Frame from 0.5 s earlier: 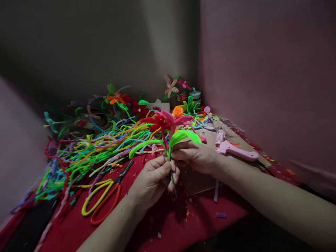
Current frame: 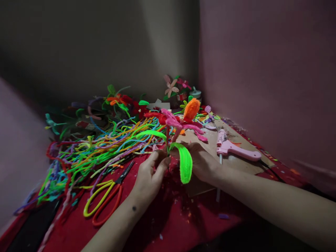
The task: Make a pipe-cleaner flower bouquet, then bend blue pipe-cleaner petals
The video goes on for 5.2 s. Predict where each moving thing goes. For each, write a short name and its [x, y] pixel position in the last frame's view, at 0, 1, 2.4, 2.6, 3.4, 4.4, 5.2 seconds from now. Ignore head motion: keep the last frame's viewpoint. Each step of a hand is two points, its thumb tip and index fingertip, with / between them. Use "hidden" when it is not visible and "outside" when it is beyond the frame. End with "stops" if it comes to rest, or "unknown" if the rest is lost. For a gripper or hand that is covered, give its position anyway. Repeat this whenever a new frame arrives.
pipe-cleaner flower bouquet: [172, 137] [172, 135] [173, 136] [171, 137] [164, 133] [166, 131] [163, 131]
left hand: [171, 161]/[172, 158] [177, 167]/[181, 176] unknown
right hand: [171, 148]/[164, 154] [169, 157]/[170, 167] [170, 154]/[171, 163] [168, 153]/[165, 161] [157, 151]/[155, 159] [164, 153]/[155, 155] unknown

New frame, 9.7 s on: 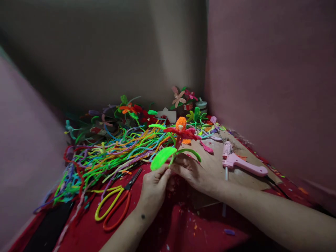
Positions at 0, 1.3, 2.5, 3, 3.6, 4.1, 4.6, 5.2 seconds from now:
pipe-cleaner flower bouquet: [177, 146] [177, 146] [184, 147] [182, 148] [181, 144] [188, 148] [182, 145] [182, 146]
left hand: [175, 172]/[175, 176] [171, 176]/[175, 187] [176, 172]/[179, 181] [174, 175]/[179, 186] [179, 173]/[182, 184] [172, 173]/[172, 175] [176, 173]/[175, 184] [176, 172]/[178, 181]
right hand: [169, 166]/[161, 167] [173, 173]/[165, 173] [173, 170]/[167, 179] [175, 170]/[171, 179] unknown

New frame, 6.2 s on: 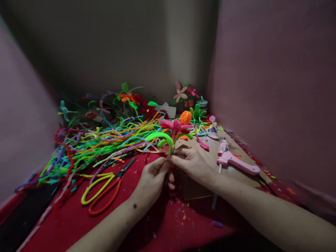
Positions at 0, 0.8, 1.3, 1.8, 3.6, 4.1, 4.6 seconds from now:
pipe-cleaner flower bouquet: [174, 138] [184, 146] [183, 145] [187, 144] [195, 146] [197, 146] [198, 145]
scissors with yellow and red handles: [109, 183] [109, 183] [125, 198] [143, 216] hidden [111, 192] [111, 192]
left hand: [174, 162]/[173, 171] [163, 162]/[163, 165] unknown
right hand: [168, 158]/[164, 163] [182, 161]/[183, 169] [184, 164]/[181, 168] [181, 163]/[179, 166] [187, 163]/[178, 166] [186, 163]/[185, 165] [185, 164]/[182, 167]

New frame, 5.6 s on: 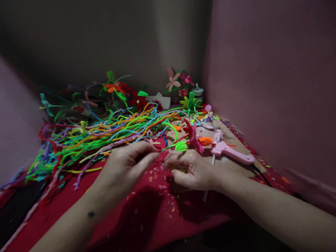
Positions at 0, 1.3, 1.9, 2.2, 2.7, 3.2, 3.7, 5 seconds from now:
pipe-cleaner flower bouquet: [184, 139] [167, 116] [161, 124] [160, 126] [164, 124] [173, 123] [175, 119] [157, 124]
left hand: [162, 158]/[160, 163] [160, 146]/[156, 155] [155, 148]/[157, 144] [156, 151]/[160, 151] [155, 152]/[157, 155] [162, 156]/[166, 145] [172, 169]/[180, 159] [145, 137]/[142, 131]
right hand: [176, 173]/[168, 178] [160, 137]/[165, 141] [157, 145]/[163, 146] [158, 146]/[166, 148] [161, 146]/[168, 151] [164, 140]/[164, 143] [168, 134]/[170, 143] [162, 144]/[164, 146]

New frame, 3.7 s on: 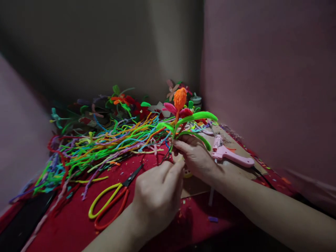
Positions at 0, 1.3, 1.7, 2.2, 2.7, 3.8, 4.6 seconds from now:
pipe-cleaner flower bouquet: [177, 126] [162, 132] [160, 135] [154, 137] [156, 136] [166, 140] [164, 135]
left hand: [177, 173]/[184, 163] [152, 144]/[149, 139] [151, 141]/[153, 137] [156, 146]/[155, 141] [160, 145]/[158, 143] [172, 165]/[169, 169] [163, 140]/[161, 138]
right hand: [172, 140]/[174, 148] [167, 149]/[169, 151] [166, 154]/[169, 156] [167, 158]/[165, 158] [165, 154]/[164, 163] unknown

